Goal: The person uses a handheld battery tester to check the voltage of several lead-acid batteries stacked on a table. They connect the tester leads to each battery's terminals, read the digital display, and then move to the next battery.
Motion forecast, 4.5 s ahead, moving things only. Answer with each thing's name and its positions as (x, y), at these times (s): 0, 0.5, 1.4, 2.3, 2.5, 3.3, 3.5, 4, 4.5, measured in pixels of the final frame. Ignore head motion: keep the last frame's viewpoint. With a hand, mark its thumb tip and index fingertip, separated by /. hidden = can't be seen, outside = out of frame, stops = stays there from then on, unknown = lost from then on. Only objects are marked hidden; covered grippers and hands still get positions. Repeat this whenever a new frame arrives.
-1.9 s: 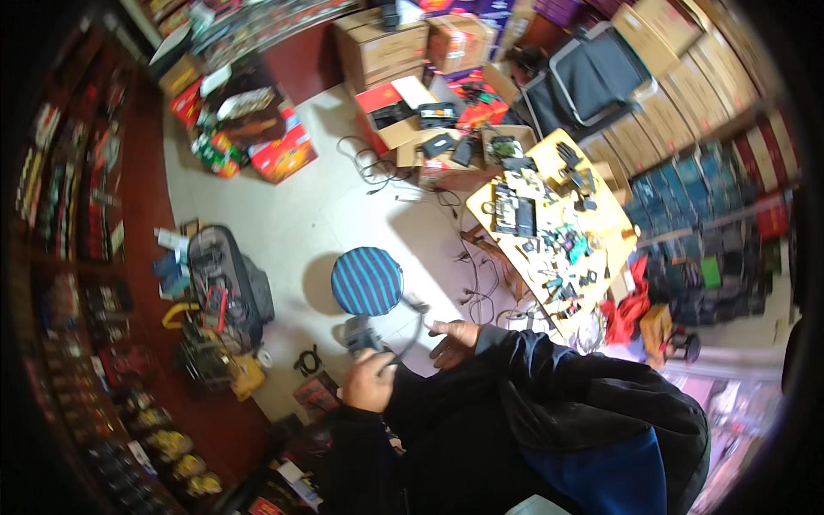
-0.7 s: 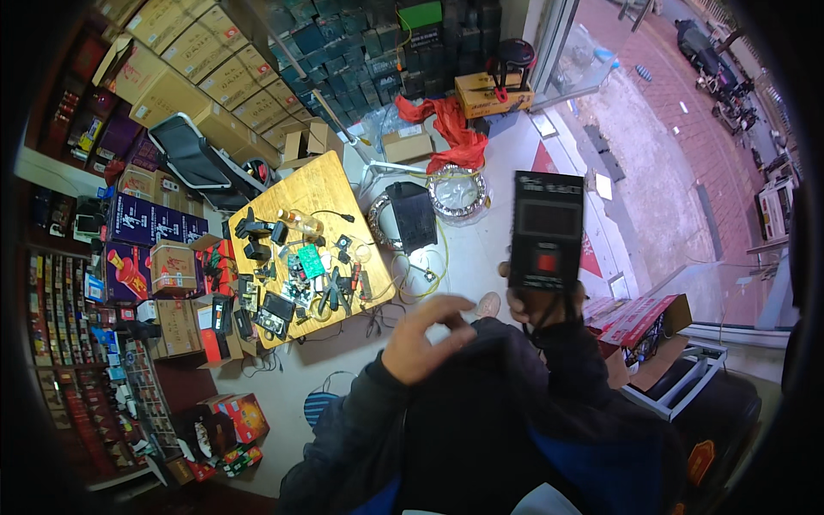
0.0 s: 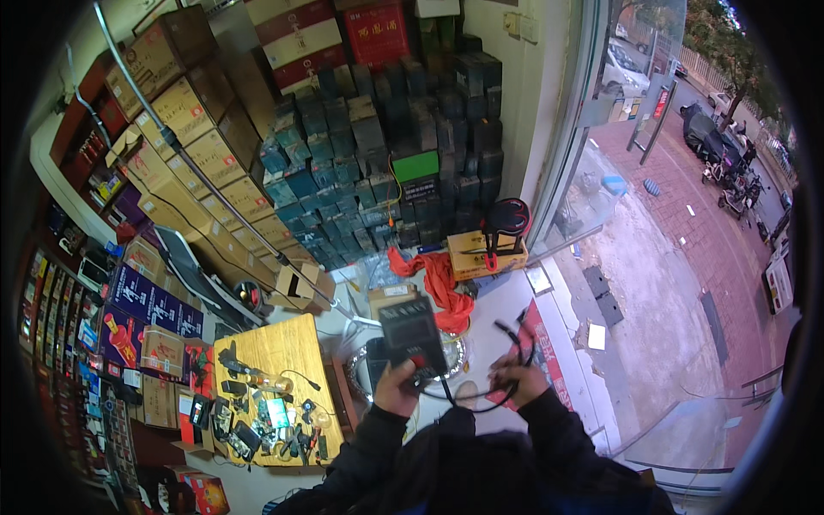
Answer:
black battery tester box: (412, 337) (406, 244) (450, 149) (375, 147) (370, 153) (305, 154) (300, 151) (293, 142) (304, 144)
red tester clamp: (525, 337) (540, 249) (544, 146) (451, 100) (437, 101) (328, 107) (321, 113) (320, 116) (334, 132)
black tester clamp: (507, 335) (552, 236) (534, 136) (442, 98) (424, 99) (318, 111) (318, 112) (318, 114) (337, 128)
left hand: (410, 363)/(415, 348) (413, 274)/(413, 258) (456, 154)/(455, 152) (382, 146)/(383, 151) (379, 152)/(377, 158) (308, 151)/(312, 158) (303, 148)/(306, 155) (288, 146)/(299, 142) (297, 145)/(308, 148)
right hand: (502, 375)/(497, 367) (544, 239)/(536, 244) (543, 146)/(541, 140) (450, 93)/(443, 101) (432, 100)/(428, 107) (328, 114)/(326, 103) (321, 119)/(319, 108) (318, 124)/(316, 115) (338, 134)/(332, 129)

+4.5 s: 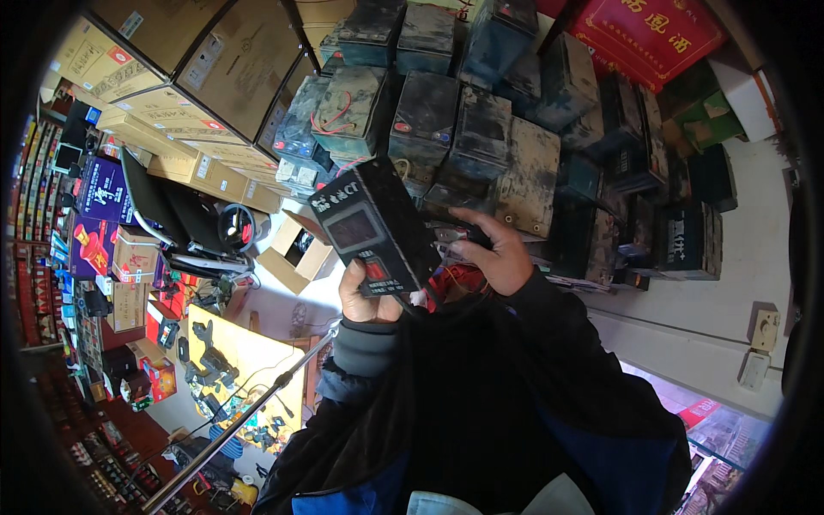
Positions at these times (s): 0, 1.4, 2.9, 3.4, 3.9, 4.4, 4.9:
black battery tester box: (373, 229) (394, 226) (373, 219) (368, 225) (412, 248) (329, 139) (353, 81)
red tester clamp: (451, 233) (464, 136) (418, 127) (437, 128) (485, 219) (541, 192) (517, 171)
black tester clamp: (461, 227) (463, 152) (414, 141) (441, 145) (483, 164) (522, 185) (494, 157)
left hand: (351, 262)/(380, 221) (397, 248)/(396, 222) (364, 240)/(376, 224) (352, 259)/(366, 223) (384, 289)/(413, 232) (300, 157)/(323, 146) (333, 67)/(335, 77)
right hand: (456, 255)/(452, 212) (457, 166)/(476, 135) (414, 156)/(432, 124) (435, 162)/(442, 117) (468, 255)/(462, 213) (521, 212)/(518, 190) (492, 184)/(487, 173)

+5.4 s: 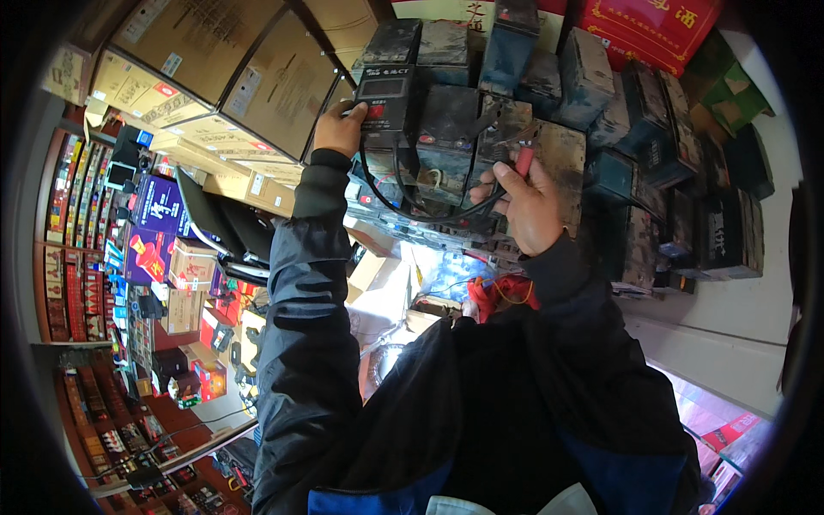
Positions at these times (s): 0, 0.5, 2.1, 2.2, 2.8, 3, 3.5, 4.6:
red tester clamp: (524, 154) (518, 148) (507, 166) (506, 165) (406, 201) (418, 187) (430, 159) (432, 158)
black tester clamp: (493, 135) (487, 136) (509, 147) (508, 146) (512, 155) (521, 143) (519, 143) (479, 148)
left hand: (363, 106)/(352, 106) (397, 169)/(411, 168) (515, 206)/(492, 173) (524, 212)/(493, 174) (447, 184)/(460, 178) (441, 172)/(459, 185) (432, 159)/(447, 177) (431, 149)/(448, 164)
right hand: (503, 166)/(497, 159) (496, 162)/(492, 157) (506, 180)/(501, 171) (505, 179)/(501, 169) (494, 194)/(505, 165) (503, 167)/(520, 151) (506, 149)/(509, 135) (473, 152)/(474, 139)

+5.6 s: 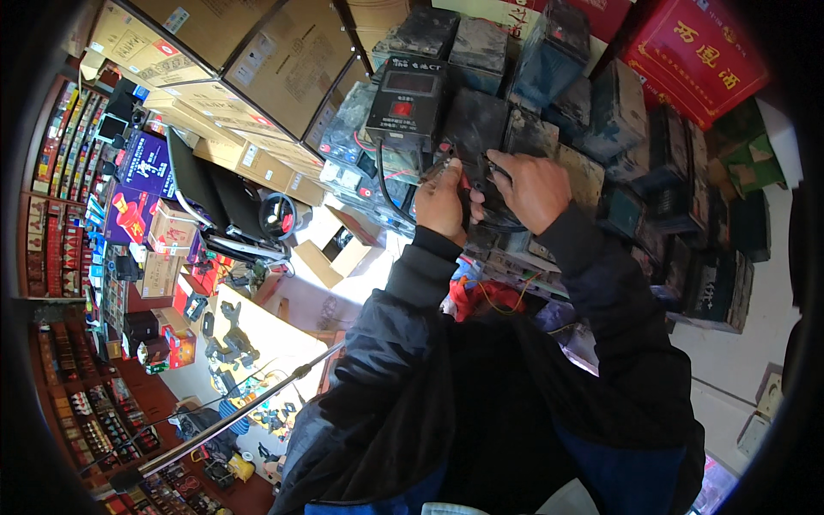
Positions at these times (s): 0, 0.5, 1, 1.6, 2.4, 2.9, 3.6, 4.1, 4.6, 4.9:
black battery tester box: (408, 99) (408, 99) (408, 99) (408, 99) (408, 99) (408, 99) (408, 99) (412, 80) (427, 86) (448, 90)
red tester clamp: (448, 162) (448, 164) (444, 164) (441, 165) (505, 134) (544, 108) (539, 152) (563, 177) (560, 158) (576, 156)
black tester clamp: (494, 169) (493, 171) (492, 170) (486, 172) (606, 174) (641, 161) (579, 182) (574, 175) (578, 178) (590, 176)
left hand: (451, 158)/(464, 178) (451, 160)/(465, 180) (452, 161)/(464, 181) (449, 162)/(460, 180) (508, 140)/(508, 158) (547, 109)/(560, 126) (548, 166)/(542, 160) (451, 126)/(380, 89) (446, 113)/(387, 94) (469, 121)/(407, 87)
right hand: (498, 176)/(494, 155) (499, 177)/(490, 155) (499, 178)/(489, 155) (491, 180)/(485, 160) (597, 182)/(600, 162) (635, 161)/(637, 144) (569, 169)/(559, 160) (563, 171)/(554, 162) (567, 177)/(557, 168) (583, 175)/(573, 166)

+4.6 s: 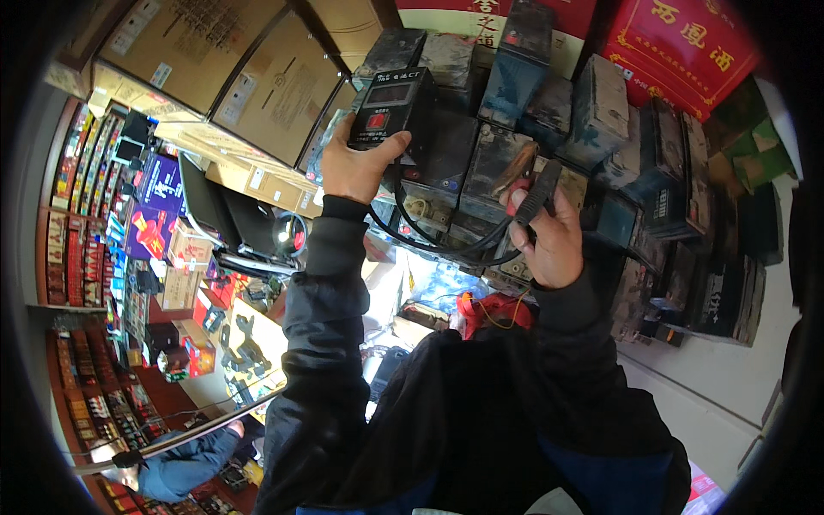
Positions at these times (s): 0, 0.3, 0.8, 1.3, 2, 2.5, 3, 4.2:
black battery tester box: (390, 112) (411, 113) stops
red tester clamp: (518, 174) (540, 169) (509, 173) (471, 136) (481, 169) (511, 167) (511, 174) (556, 171)
black tester clamp: (538, 193) (557, 190) (537, 192) (580, 183) (593, 185) (522, 178) (461, 189) (456, 139)
left hand: (403, 139)/(356, 123) (431, 143)/(374, 115) (512, 190)/(509, 173) (482, 133)/(479, 140) (483, 149)/(482, 154) (514, 185)/(511, 153) (497, 184)/(506, 165) (483, 142)/(478, 170)
right hand: (523, 194)/(517, 185) (546, 190)/(538, 180) (523, 191)/(518, 183) (569, 177)/(569, 157) (584, 176)/(559, 195) (526, 201)/(523, 170) (505, 218)/(504, 204) (565, 166)/(534, 155)

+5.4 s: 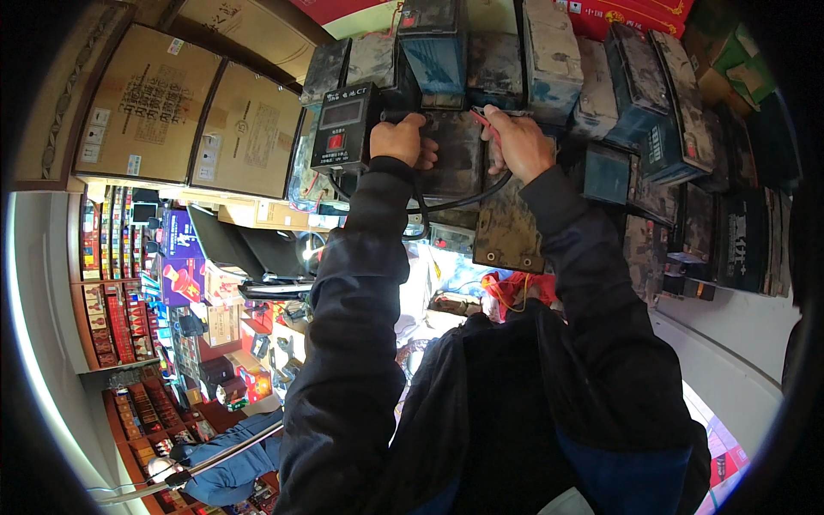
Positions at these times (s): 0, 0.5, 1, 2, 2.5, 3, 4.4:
left hand: (419, 116)/(425, 132) (418, 120)/(423, 136) (421, 118)/(427, 136) (431, 114)/(437, 128) stops

